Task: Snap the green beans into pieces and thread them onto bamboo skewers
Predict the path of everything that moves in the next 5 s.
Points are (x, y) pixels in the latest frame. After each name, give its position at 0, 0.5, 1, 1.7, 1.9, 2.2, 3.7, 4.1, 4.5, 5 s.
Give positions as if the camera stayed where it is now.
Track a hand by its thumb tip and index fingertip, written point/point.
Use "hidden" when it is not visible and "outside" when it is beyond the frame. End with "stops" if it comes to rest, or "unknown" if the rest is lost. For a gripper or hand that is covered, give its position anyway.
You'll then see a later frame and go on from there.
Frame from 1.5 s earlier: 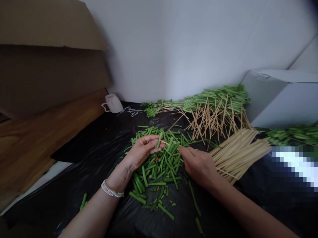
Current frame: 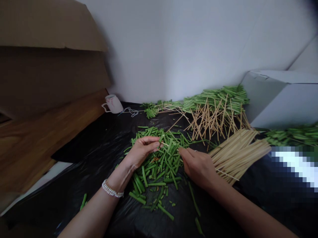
green bean piece: (161, 140) (162, 142) (162, 141) (167, 145) (167, 145) (161, 140) stops
green bean piece: hidden hidden hidden hidden hidden hidden (148, 135) (153, 139) (154, 139) (156, 139)
left hand: (161, 144)/(160, 140) (162, 146)/(161, 142) (161, 145)/(160, 141) (167, 150)/(165, 148) (167, 149)/(165, 146) (152, 135)/(154, 137) (150, 135)/(150, 132) (154, 137)/(156, 135) (155, 138)/(157, 136) (157, 139)/(158, 136)

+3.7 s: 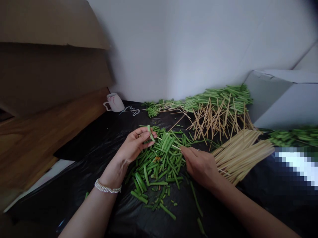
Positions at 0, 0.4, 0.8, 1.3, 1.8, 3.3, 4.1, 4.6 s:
bamboo skewer with green beans: (178, 147) (178, 148) (178, 148) (178, 148) (178, 149) (176, 131) (221, 97) (235, 108)
green bean piece: (163, 140) (163, 140) (163, 141) (163, 141) (164, 142) (147, 126) hidden hidden
green bean piece: (151, 134) (155, 138) (156, 138) (158, 138) (161, 141) (144, 126) hidden hidden
left hand: (152, 134)/(152, 131) (156, 137)/(158, 134) (157, 137)/(159, 135) (159, 138)/(160, 135) (161, 142)/(160, 140) (153, 133)/(150, 130) (154, 132)/(153, 127) (155, 133)/(155, 128)
right hand: (187, 154)/(180, 151) (187, 154)/(180, 151) (187, 154)/(180, 151) (188, 154)/(181, 151) (187, 154)/(181, 151) (207, 138)/(200, 131) (221, 122)/(219, 123) (226, 120)/(227, 122)

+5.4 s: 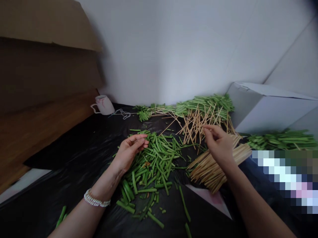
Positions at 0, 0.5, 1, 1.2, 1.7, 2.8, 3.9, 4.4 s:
bamboo skewer: hidden hidden hidden hidden hidden (190, 158) (167, 155) (168, 153)
left hand: (147, 139)/(147, 136) (148, 140)/(148, 138) (148, 140)/(148, 139) (148, 141)/(149, 139) (149, 141)/(149, 139) (148, 141)/(149, 139) (149, 150)/(152, 149) (147, 152)/(150, 150)
right hand: (204, 131)/(202, 129) (202, 160)/(196, 163) (192, 157)/(190, 162) (208, 152)/(205, 156) (214, 156)/(208, 160) (195, 154)/(195, 160) (183, 158)/(170, 152) (180, 158)/(170, 151)

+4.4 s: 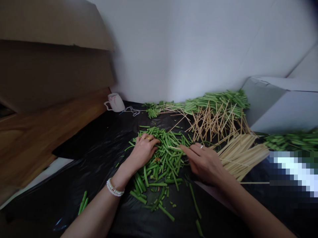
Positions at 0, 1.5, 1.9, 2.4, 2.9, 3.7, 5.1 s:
bamboo skewer: (178, 149) (180, 148) (179, 148) (179, 150) (181, 147) (178, 152) (184, 144)
green bean piece: hidden (165, 140) (165, 141) (167, 143) (163, 137) (172, 150) hidden
left hand: (157, 147)/(159, 145) (166, 144)/(168, 140) (167, 145)/(168, 141) (168, 146)/(169, 143) (162, 140)/(160, 138) (174, 152)/(173, 150) (153, 148)/(158, 145)
right hand: (190, 154)/(180, 146) (193, 153)/(181, 146) (193, 154)/(181, 146) (193, 156)/(180, 149) (193, 153)/(183, 148) (188, 157)/(179, 156) (194, 151)/(186, 148)

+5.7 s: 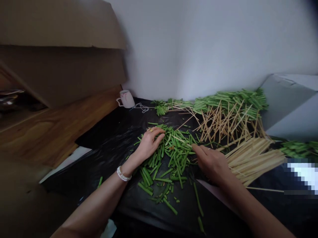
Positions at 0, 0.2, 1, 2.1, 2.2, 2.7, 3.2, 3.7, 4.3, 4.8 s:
bamboo skewer: (189, 145) (190, 145) (191, 144) (189, 144) (191, 144) (192, 142) (186, 132) (184, 139) stops
green bean piece: hidden hidden hidden hidden hidden hidden (182, 132) (181, 138) (179, 139) (179, 139)
pile of green bean pieces: (167, 154) (166, 155) (168, 152) (166, 147) stops
left hand: (164, 134)/(166, 133) (164, 142)/(168, 138) (171, 140)/(170, 140) (143, 122)/(144, 121) (144, 123)/(144, 122) (178, 142)/(183, 142) (164, 125)/(163, 125) (165, 131)/(165, 128) stops
right hand: (202, 153)/(193, 148) (201, 154)/(192, 147) (202, 153)/(193, 145) (201, 152)/(192, 147) (201, 151)/(193, 147) (200, 149)/(194, 142) (199, 141)/(189, 133) (196, 148)/(186, 135) stops

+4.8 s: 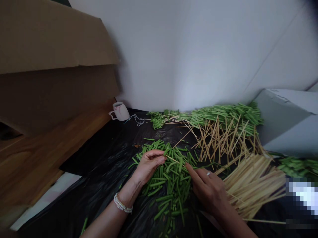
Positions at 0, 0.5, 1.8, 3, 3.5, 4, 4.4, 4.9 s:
bamboo skewer: (183, 167) (182, 169) (189, 161) (184, 163) stops
green bean piece: (165, 153) (171, 161) hidden hidden hidden hidden hidden hidden
left hand: (165, 158)/(163, 153) (171, 165)/(168, 160) (166, 164)/(175, 159) (157, 149)/(157, 145) (156, 149)/(156, 145) (156, 148)/(156, 145) (157, 149)/(157, 146) (159, 151)/(158, 149)
right hand: (197, 176)/(186, 164) (195, 179)/(185, 166) (201, 172)/(193, 162) (199, 174)/(188, 165) (199, 175)/(188, 165) (198, 176)/(187, 164) (199, 176)/(187, 165) (199, 177)/(188, 167)

